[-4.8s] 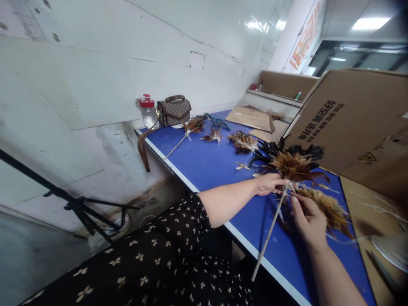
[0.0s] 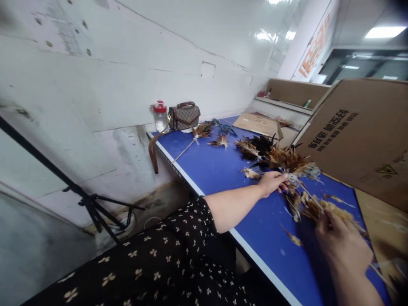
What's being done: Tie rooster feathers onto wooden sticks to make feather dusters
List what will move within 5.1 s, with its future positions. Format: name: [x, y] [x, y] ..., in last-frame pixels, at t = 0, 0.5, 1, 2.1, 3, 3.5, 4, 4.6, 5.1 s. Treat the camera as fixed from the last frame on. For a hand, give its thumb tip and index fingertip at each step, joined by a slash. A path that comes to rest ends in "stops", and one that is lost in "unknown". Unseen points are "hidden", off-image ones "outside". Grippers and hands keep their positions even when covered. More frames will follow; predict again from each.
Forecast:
brown and black feather duster on a wooden stick: [291, 176] [283, 172] [280, 166] [296, 177] [314, 215] [302, 192] [295, 188] [292, 175] [267, 160]
left hand: [289, 175]/[288, 181] [286, 172]/[288, 180] [287, 169]/[288, 178] [296, 185]/[285, 183] [325, 229]/[308, 228] [311, 197]/[300, 202] [308, 195]/[297, 197] [294, 184]/[292, 183] [276, 164]/[278, 165]
right hand: [324, 210]/[330, 210] [312, 210]/[315, 205] [295, 211]/[295, 204] [312, 208]/[310, 207] [316, 208]/[316, 216] [306, 210]/[303, 212] unknown

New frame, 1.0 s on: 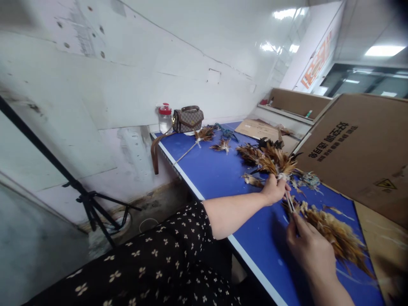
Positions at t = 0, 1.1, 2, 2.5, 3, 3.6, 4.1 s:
brown and black feather duster on a wooden stick: [280, 174] [296, 186] [312, 225] [301, 201] [294, 197] [292, 184] [268, 167]
left hand: [287, 178]/[288, 186] [296, 194]/[285, 191] [324, 241]/[307, 238] [310, 207]/[299, 211] [307, 204]/[296, 206] [294, 192]/[291, 192] [276, 172]/[278, 173]
right hand: [294, 221]/[294, 213] [311, 218]/[309, 217] [315, 218]/[315, 227] [305, 220]/[302, 222] unknown

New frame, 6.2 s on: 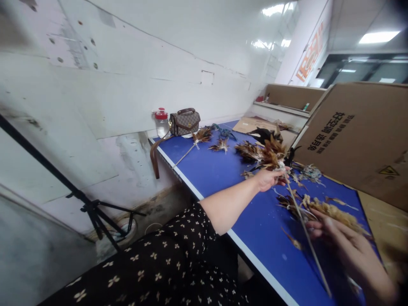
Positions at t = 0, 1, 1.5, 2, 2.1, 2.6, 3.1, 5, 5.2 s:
brown and black feather duster on a wooden stick: [280, 165] [310, 164] [295, 165] [301, 165] [293, 166] [300, 175] [298, 175] [312, 182] [315, 183]
left hand: [286, 171]/[289, 170] [273, 160]/[270, 164] [291, 166]/[286, 171] [286, 173]/[282, 174] [289, 166]/[288, 173] [309, 172]/[302, 180] [302, 173]/[302, 180] [321, 187]/[305, 188] [318, 189]/[309, 191]
right hand: [322, 221]/[315, 213] [315, 215]/[311, 213] [307, 216]/[305, 214] [307, 215]/[306, 213] [302, 216]/[301, 213] [321, 208]/[321, 203] [303, 199]/[301, 202] [325, 198]/[321, 196] [313, 192]/[308, 195]

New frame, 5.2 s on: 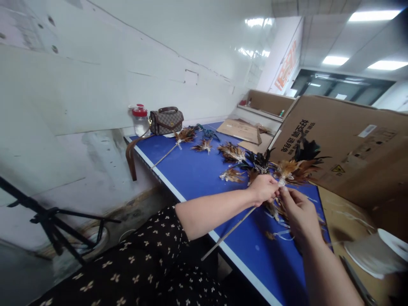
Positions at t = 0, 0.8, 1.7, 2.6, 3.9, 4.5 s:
brown and black feather duster on a wooden stick: [283, 179] [274, 199] [273, 199] [270, 197] stops
left hand: [286, 184]/[278, 186] [274, 209]/[265, 208] [270, 211]/[262, 216] [270, 204]/[262, 207] [270, 200]/[262, 205] [269, 201]/[262, 202]
right hand: [281, 186]/[277, 190] [271, 207]/[273, 215] [274, 204]/[277, 213] [269, 203]/[266, 207] [267, 201]/[266, 204] [265, 199]/[265, 201]

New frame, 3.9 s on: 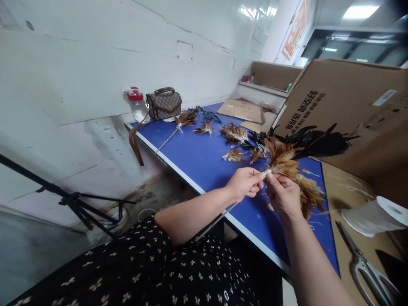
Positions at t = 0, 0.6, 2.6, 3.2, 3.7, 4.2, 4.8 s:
left hand: [271, 174]/[263, 180] [270, 175]/[263, 177] [262, 177]/[261, 177] [256, 175]/[256, 176] [265, 174]/[256, 175] [263, 177]/[256, 178] [261, 181]/[255, 181]

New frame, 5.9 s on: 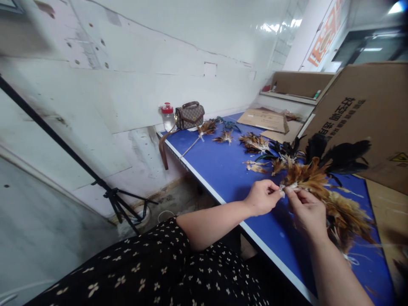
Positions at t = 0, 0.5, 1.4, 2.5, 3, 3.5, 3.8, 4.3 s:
brown and black feather duster on a wooden stick: [292, 185] [294, 182] [292, 181] [293, 185] [288, 185] [287, 183] [267, 170] [246, 161]
left hand: [289, 193]/[279, 193] [294, 195]/[279, 190] [290, 189]/[282, 196] [288, 193]/[279, 197] [290, 189]/[281, 194] [289, 191]/[280, 194] [270, 175]/[262, 180] [249, 166]/[243, 170]
right hand: [286, 188]/[286, 195] [290, 190]/[290, 197] [288, 188]/[290, 199] [290, 192]/[293, 201] unknown

